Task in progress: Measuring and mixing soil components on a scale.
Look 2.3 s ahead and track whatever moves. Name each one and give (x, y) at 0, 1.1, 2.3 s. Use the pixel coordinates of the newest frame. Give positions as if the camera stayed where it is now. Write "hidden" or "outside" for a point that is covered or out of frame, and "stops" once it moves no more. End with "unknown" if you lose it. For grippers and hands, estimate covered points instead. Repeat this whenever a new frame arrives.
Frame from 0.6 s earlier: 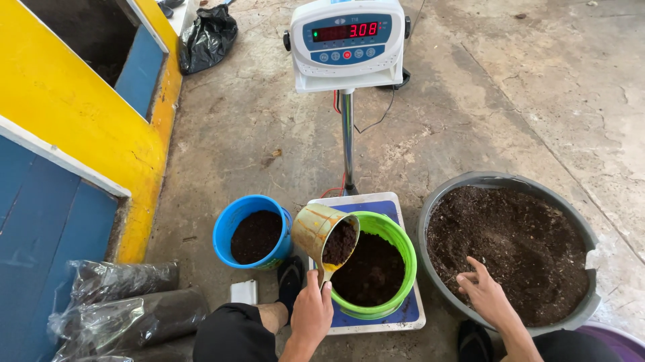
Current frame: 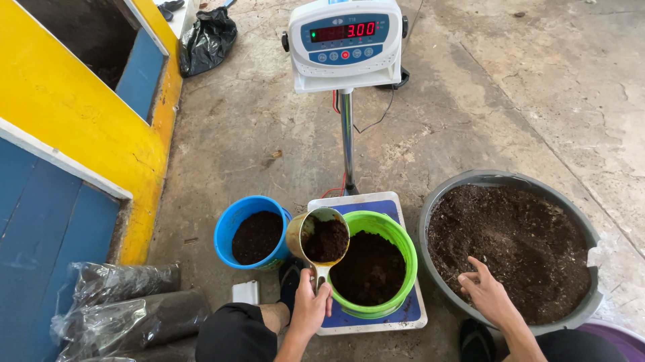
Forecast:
stained metal scoop cup: (319, 237) (340, 239) (338, 246)

